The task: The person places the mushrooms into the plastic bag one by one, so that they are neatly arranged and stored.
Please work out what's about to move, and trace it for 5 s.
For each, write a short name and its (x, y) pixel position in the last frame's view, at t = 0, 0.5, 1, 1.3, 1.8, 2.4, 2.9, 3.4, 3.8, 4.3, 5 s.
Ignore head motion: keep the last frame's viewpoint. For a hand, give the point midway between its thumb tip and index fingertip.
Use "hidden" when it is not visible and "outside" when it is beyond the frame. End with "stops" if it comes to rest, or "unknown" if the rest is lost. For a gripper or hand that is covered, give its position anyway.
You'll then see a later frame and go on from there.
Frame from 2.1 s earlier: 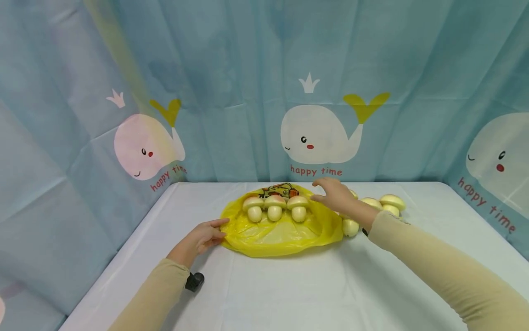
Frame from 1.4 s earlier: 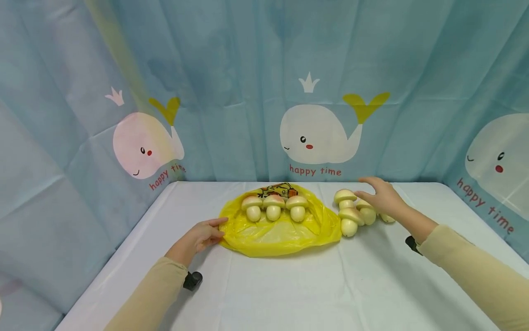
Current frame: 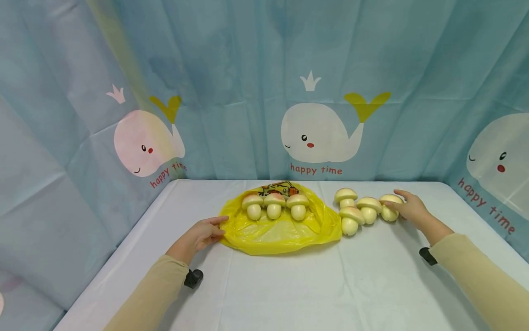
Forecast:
cream toy mushroom: (390, 207) (391, 207) (396, 206) (392, 203) (380, 199) (358, 201) (344, 204) (327, 207) (308, 208) (294, 210) (271, 218)
right hand: (389, 196) (390, 198) (398, 195) (393, 192) (380, 190) (358, 192) (342, 196) (325, 197) (306, 199) (292, 203) (269, 211)

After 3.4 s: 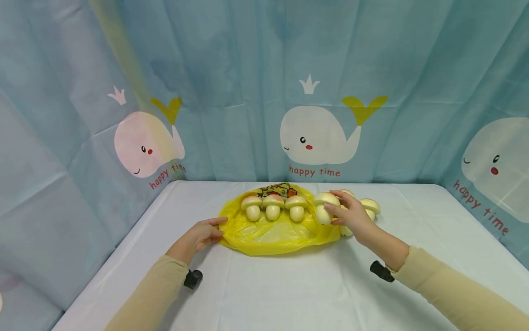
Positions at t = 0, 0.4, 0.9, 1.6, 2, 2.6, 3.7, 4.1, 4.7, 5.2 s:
cream toy mushroom: (326, 207) (307, 208) (293, 211) (270, 218) (259, 224) (248, 227) stops
right hand: (323, 198) (304, 200) (291, 204) (268, 212) (256, 217) (244, 220) (248, 226) (265, 222) (301, 205) (328, 196)

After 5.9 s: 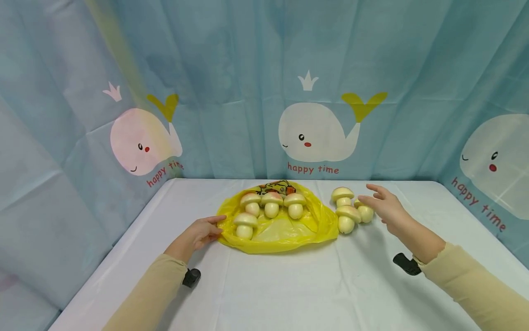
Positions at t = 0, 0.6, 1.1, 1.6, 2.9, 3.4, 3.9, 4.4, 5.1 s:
cream toy mushroom: (365, 210) (365, 210) (365, 208) (368, 209) (358, 205) (343, 207) (329, 207) (318, 206) (301, 208)
right hand: (360, 191) (368, 199) (366, 202) (369, 205) (360, 199) (342, 200) (326, 201) (316, 201) (302, 203)

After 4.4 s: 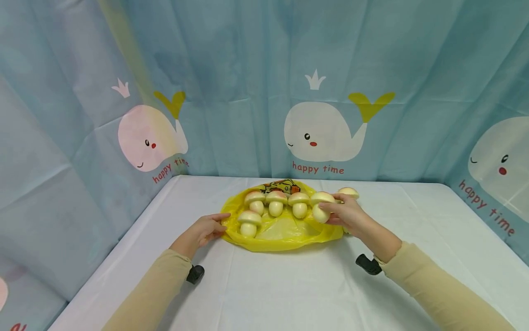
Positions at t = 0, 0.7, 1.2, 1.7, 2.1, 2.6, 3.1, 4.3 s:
cream toy mushroom: (322, 206) (306, 207) (296, 214) (283, 224) (275, 226) stops
right hand: (320, 201) (306, 202) (295, 209) (280, 219) (271, 220) (270, 220) (273, 222) (324, 200)

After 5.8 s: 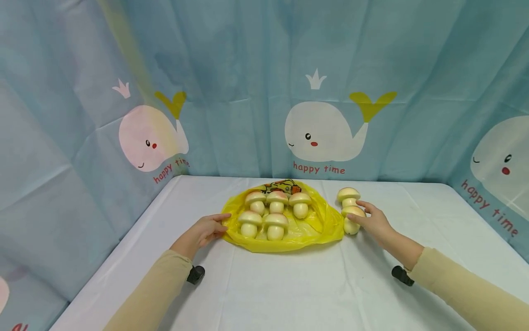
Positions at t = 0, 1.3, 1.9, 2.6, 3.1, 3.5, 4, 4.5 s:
cream toy mushroom: (353, 220) (354, 218) (352, 214) (338, 210) (324, 209) (311, 213) (306, 226) (302, 229)
right hand: (349, 209) (353, 210) (351, 208) (336, 203) (321, 203) (310, 206) (302, 220) (297, 222)

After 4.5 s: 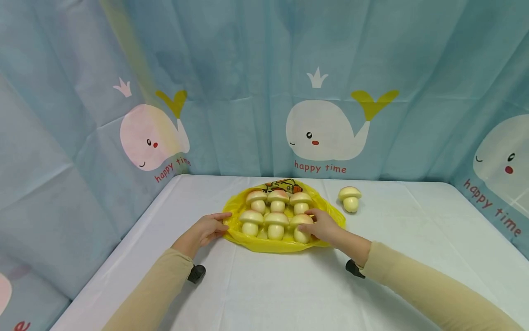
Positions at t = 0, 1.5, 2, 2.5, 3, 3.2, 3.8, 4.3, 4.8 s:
right hand: (298, 222) (304, 214) (325, 203) (344, 195) (351, 195) (351, 193) (348, 198) (349, 200) (340, 198)

